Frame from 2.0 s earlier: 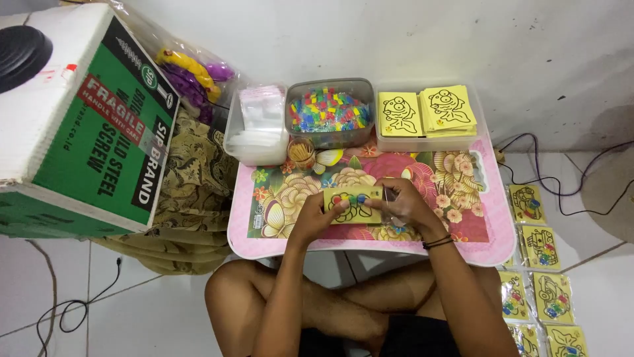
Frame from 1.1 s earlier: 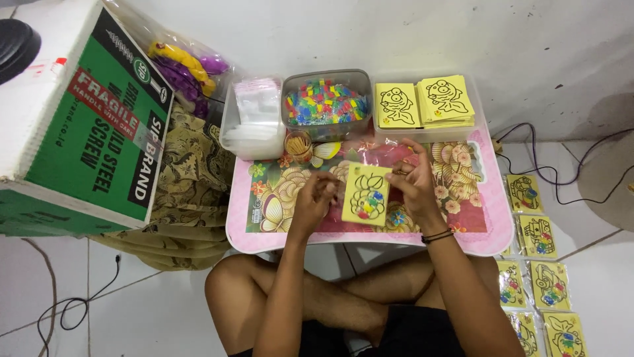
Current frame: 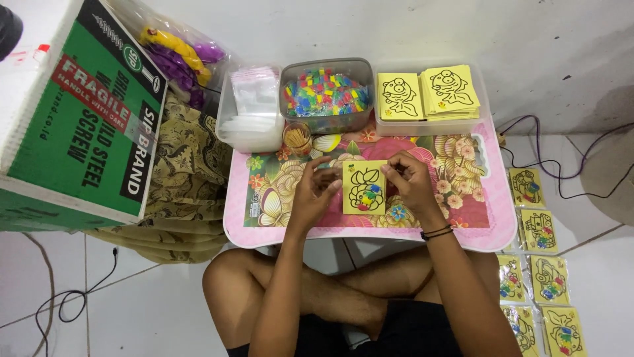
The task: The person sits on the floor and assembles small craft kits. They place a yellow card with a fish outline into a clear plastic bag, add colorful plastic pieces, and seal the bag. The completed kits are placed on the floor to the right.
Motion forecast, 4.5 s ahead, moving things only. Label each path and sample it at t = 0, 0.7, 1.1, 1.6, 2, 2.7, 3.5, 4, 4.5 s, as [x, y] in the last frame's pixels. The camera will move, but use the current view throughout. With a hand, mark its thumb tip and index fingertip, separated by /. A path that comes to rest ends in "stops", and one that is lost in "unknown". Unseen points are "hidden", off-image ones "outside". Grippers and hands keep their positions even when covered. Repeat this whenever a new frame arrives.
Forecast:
bagged yellow card kit with fruit outline: [365, 187] [368, 190] [366, 189] [404, 170] [581, 228] [517, 322] stops
right hand: [381, 167]/[384, 176] [381, 165]/[384, 176] [380, 172]/[381, 170] [425, 154]/[426, 152] [614, 222]/[613, 218] [529, 313]/[532, 311] [536, 315]/[554, 305] [537, 317]/[550, 303] [501, 283]/[504, 267]

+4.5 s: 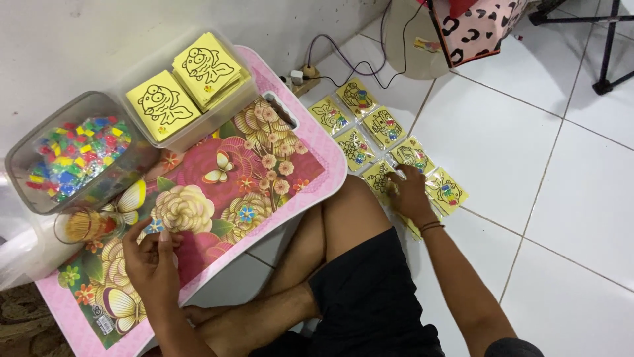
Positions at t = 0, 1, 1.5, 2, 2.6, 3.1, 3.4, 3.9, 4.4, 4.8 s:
clear plastic bag: hidden hidden hidden hidden outside [92, 226] [178, 234] [184, 224] [191, 230] [191, 230]
left hand: [166, 234]/[149, 221] [167, 239]/[156, 222] [170, 240]/[154, 223] [156, 248]/[143, 230] [162, 247]/[156, 229] [156, 244]/[180, 232] [155, 236]/[162, 218] [172, 235]/[174, 230] [174, 228]/[172, 229] [173, 229]/[173, 228]
right hand: [391, 190]/[386, 175] [379, 151]/[370, 153] [112, 197]/[93, 213] [26, 224]/[27, 220] [6, 226]/[4, 229] [132, 237]/[130, 239] [218, 250]/[211, 255] [194, 214]/[185, 188] [195, 205]/[189, 201] [193, 212]/[186, 191]

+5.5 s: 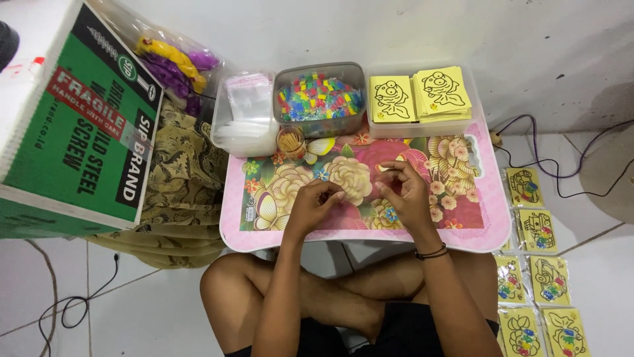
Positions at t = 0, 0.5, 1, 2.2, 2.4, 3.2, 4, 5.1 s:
right hand: [374, 185]/[381, 165] [362, 196]/[363, 174] [368, 189]/[380, 165] [378, 186]/[385, 157] [396, 172]/[403, 153] [443, 115]/[435, 101] [445, 106]/[420, 106] [434, 119]/[422, 111]

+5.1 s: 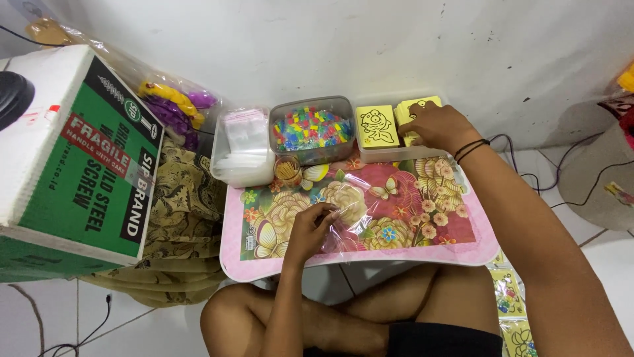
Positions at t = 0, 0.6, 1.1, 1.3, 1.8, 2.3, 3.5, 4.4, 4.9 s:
yellow card with fish outline: [418, 109] [418, 109] [418, 109] [418, 109] [414, 109] [396, 121] [402, 186] [374, 203] [360, 216]
right hand: [415, 141]/[404, 133] [415, 140]/[409, 133] [417, 142]/[407, 136] [416, 143]/[405, 132] [412, 137]/[406, 131] [392, 141]/[383, 135] [416, 195]/[437, 178] [392, 200]/[398, 181] [382, 206]/[378, 192]

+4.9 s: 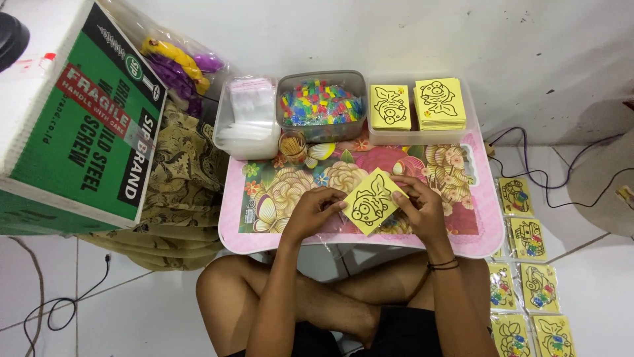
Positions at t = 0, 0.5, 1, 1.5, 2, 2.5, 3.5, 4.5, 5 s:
clear plastic bag: [365, 206] [367, 202] [367, 200] [368, 200] [365, 203] [363, 207] [375, 194] [363, 192] [358, 184]
yellow card with fish outline: [372, 201] [375, 196] [367, 198] [367, 201] [362, 206] [359, 210] [370, 198] [352, 193] [347, 186]
left hand: [345, 207]/[347, 199] [345, 209]/[346, 200] [345, 208]/[346, 201] [347, 208]/[346, 204] [347, 208]/[346, 201] [347, 209]/[346, 201] [341, 195]/[343, 189] [339, 195]/[335, 199] [335, 191]/[335, 194]
right hand: [395, 193]/[392, 177] [404, 187]/[402, 174] [394, 193]/[391, 184] [386, 198]/[387, 174] [387, 198]/[381, 185] [384, 203]/[377, 185] [396, 190]/[393, 179] [395, 191]/[383, 189] [402, 182]/[398, 192]

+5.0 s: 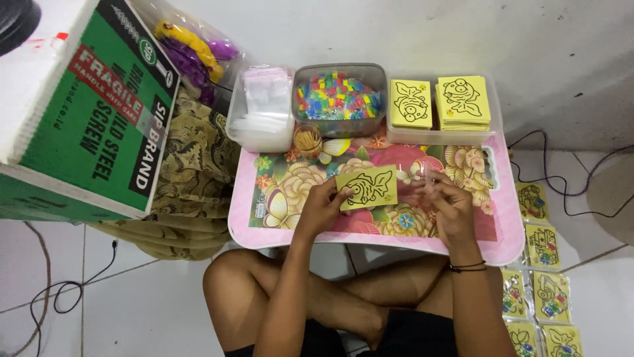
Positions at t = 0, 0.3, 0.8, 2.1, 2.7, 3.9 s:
small packet of colorful pieces: hidden hidden hidden [423, 134] [405, 179] [380, 182]
right hand: [426, 187]/[421, 196] [455, 156]/[448, 159] [372, 104]/[367, 99] [436, 127]/[437, 119] [421, 174]/[420, 163] [387, 181]/[402, 154]

